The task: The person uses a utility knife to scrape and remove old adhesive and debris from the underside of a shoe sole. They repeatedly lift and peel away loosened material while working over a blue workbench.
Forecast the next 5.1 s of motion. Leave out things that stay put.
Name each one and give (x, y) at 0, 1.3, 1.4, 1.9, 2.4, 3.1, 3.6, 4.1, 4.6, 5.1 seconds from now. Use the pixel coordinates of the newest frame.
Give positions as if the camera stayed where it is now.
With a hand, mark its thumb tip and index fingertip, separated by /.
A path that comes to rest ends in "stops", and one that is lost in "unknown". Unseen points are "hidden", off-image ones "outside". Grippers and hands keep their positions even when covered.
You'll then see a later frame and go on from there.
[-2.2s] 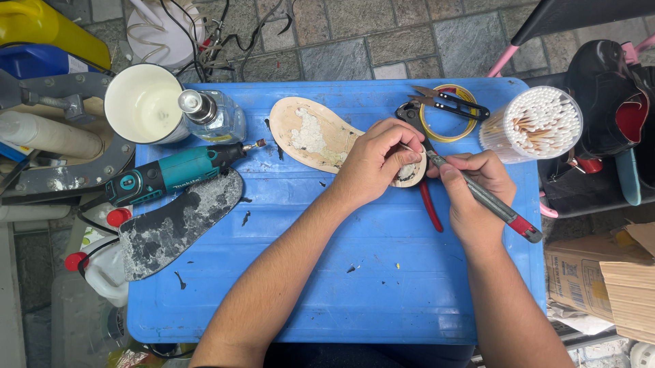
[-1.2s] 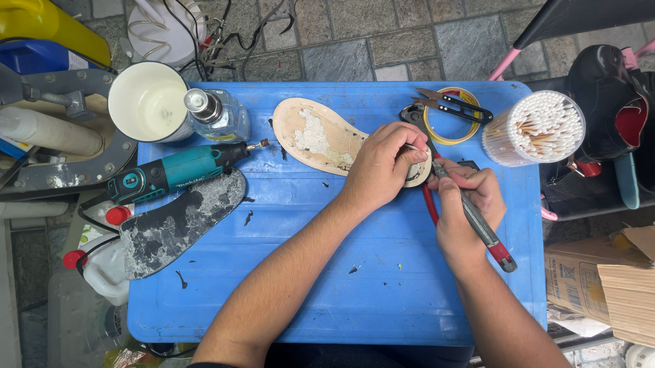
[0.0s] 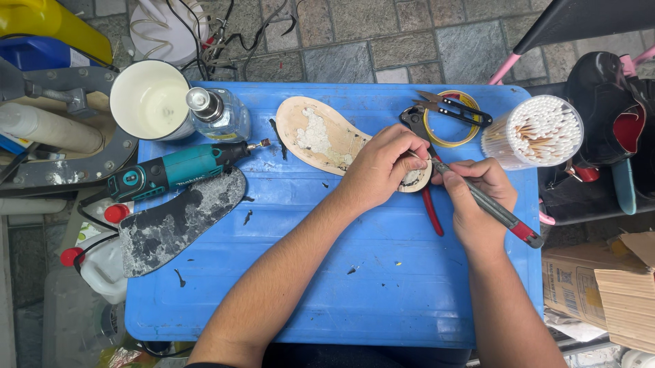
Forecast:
gray and red utility knife: (486, 202) (475, 222) (476, 222) (491, 206) (486, 208) (481, 217) (479, 223) (495, 208) (492, 204) (482, 219)
right hand: (450, 174)/(455, 173) (442, 186)/(451, 191) (441, 187)/(450, 191) (454, 177)/(459, 176) (449, 178)/(457, 183) (447, 186)/(454, 190) (442, 188)/(450, 192) (460, 179)/(469, 182) (449, 178)/(457, 183) (443, 188)/(450, 193)

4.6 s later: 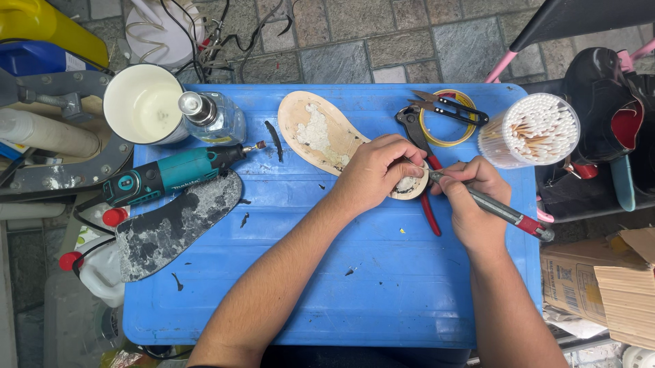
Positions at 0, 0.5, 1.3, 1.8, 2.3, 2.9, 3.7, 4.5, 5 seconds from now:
gray and red utility knife: (488, 203) (478, 219) (487, 202) (486, 207) (481, 213) (502, 205) (483, 206) (477, 215) (477, 219)
left hand: (422, 169)/(414, 164) (419, 157)/(411, 150) (421, 171)/(414, 165) (421, 167)/(415, 161) (418, 160)/(412, 153) (418, 165)/(410, 158) (417, 162)/(411, 155) (419, 158)/(412, 150) (420, 153)/(414, 146)
right hand: (445, 178)/(453, 182) (438, 188)/(445, 193) (448, 177)/(452, 179) (444, 182)/(450, 185) (442, 185)/(449, 190) (463, 180)/(469, 178) (442, 180)/(449, 183) (441, 184)/(446, 188) (440, 186)/(442, 188)

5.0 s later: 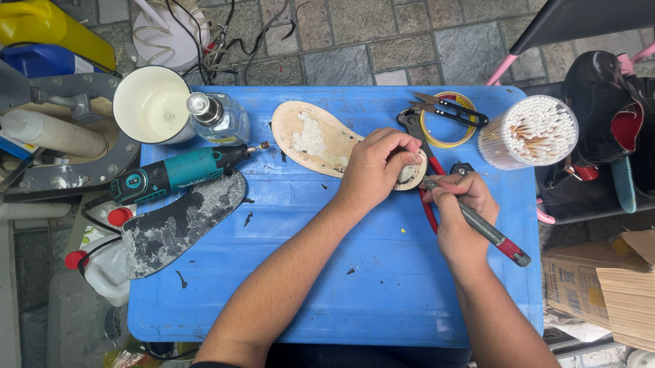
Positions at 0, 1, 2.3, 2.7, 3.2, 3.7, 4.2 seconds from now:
beige shoe sole: (344, 146) (333, 161) (332, 149) (336, 143) (337, 140) stops
gray and red utility knife: (476, 220) (476, 206) (466, 213) (479, 236) (477, 210) (468, 216) (470, 228)
left hand: (419, 155)/(413, 147) (412, 204)/(396, 200) (399, 192)/(400, 204) (399, 191)/(400, 202) (400, 193)/(402, 203) (399, 190)/(393, 207) (400, 189)/(394, 207)
right hand: (440, 187)/(442, 190) (423, 186)/(436, 182) (419, 186)/(434, 177) (433, 207)/(439, 192) (429, 191)/(428, 186) (420, 197)/(422, 193) (420, 208)/(428, 203)

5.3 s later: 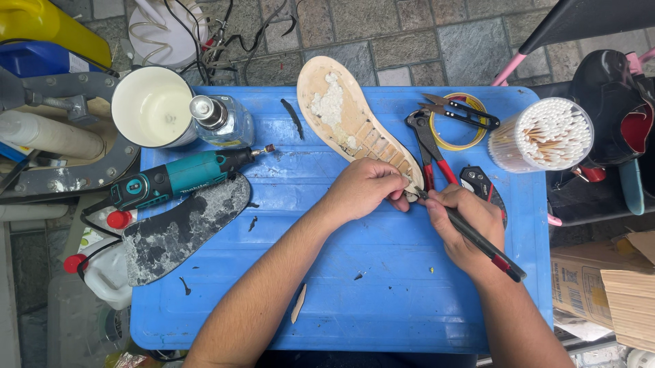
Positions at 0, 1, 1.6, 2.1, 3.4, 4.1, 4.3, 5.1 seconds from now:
beige shoe sole: (355, 129) (363, 129) (379, 123) (379, 123) (380, 115) (393, 112) (391, 107) (403, 104)
left hand: (406, 180)/(397, 198) (410, 183)/(401, 199) (413, 178)/(403, 194) (412, 177)/(404, 190) (410, 178)/(402, 184) stops
right hand: (428, 202)/(438, 206) (437, 191)/(439, 195) (438, 192)/(441, 198) (447, 203)/(446, 211) (439, 191)/(441, 192) (438, 191)/(442, 202) (441, 198)/(443, 207) (435, 192)/(441, 200)

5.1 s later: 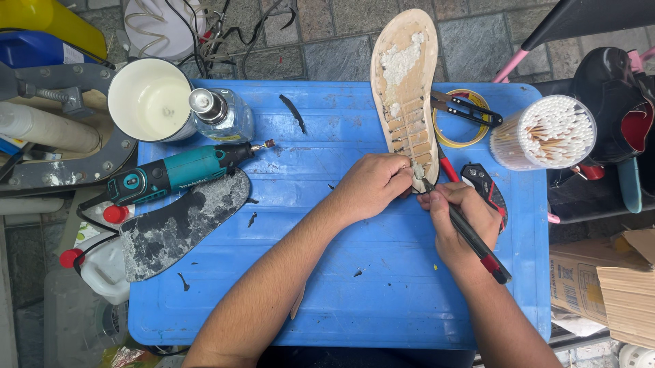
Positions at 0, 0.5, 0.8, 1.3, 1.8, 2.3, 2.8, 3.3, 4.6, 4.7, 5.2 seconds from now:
beige shoe sole: (404, 101) (410, 98) (409, 96) (414, 92) (411, 116) (365, 138) (360, 135) (364, 138) (361, 126) stops
gray and red utility knife: (465, 230) (471, 238) (459, 231) (472, 245) (460, 210) (429, 224) (413, 220) (420, 219) (374, 242) (373, 243) (377, 248)
left hand: (411, 174)/(404, 180) (411, 175)/(398, 181) (413, 179)/(397, 182) (411, 177)/(398, 180) (406, 193)/(392, 190) (375, 229)/(361, 206) (360, 219)/(347, 201) (353, 203)/(346, 200) (348, 188)/(341, 188) stops
right hand: (435, 191)/(441, 199) (436, 199)/(443, 208) (427, 192)/(441, 195) (441, 200)/(449, 202) (418, 184)/(441, 178) (386, 203)/(405, 193) (373, 203)/(389, 192) (392, 196)/(390, 189) (360, 214)/(362, 200) (358, 215)/(359, 201) (358, 221)/(357, 212)

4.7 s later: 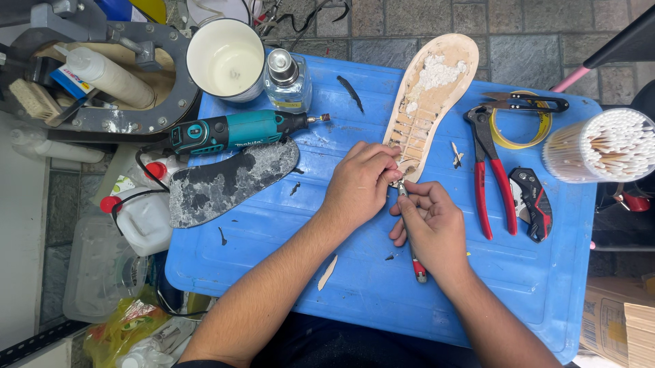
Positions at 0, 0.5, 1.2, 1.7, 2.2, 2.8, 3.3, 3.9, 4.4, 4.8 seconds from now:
beige shoe sole: (426, 108) (427, 108) (427, 107) (422, 111) (422, 114) (435, 114) (440, 201) (389, 193) (384, 190) (380, 185)
gray and red utility knife: (411, 230) (414, 236) (416, 233) (426, 237) (446, 220) (449, 222) (549, 210) (501, 212) (503, 210) (522, 191)
left hand: (399, 172)/(392, 171) (398, 171)/(392, 169) (396, 168)/(390, 167) (382, 155)/(373, 154) (397, 201)/(393, 175) (413, 186)/(404, 174) (423, 246)/(437, 165) (467, 201)/(477, 162) (454, 168)/(469, 148) (444, 155)/(454, 146)
right hand: (401, 200)/(403, 187) (400, 206)/(399, 198) (401, 202)/(398, 193) (412, 208)/(413, 193) (441, 191)/(441, 180) (427, 194)/(443, 207) (510, 218)/(531, 219) (472, 187)/(479, 176) (522, 171)/(527, 156) (506, 184)/(514, 138)

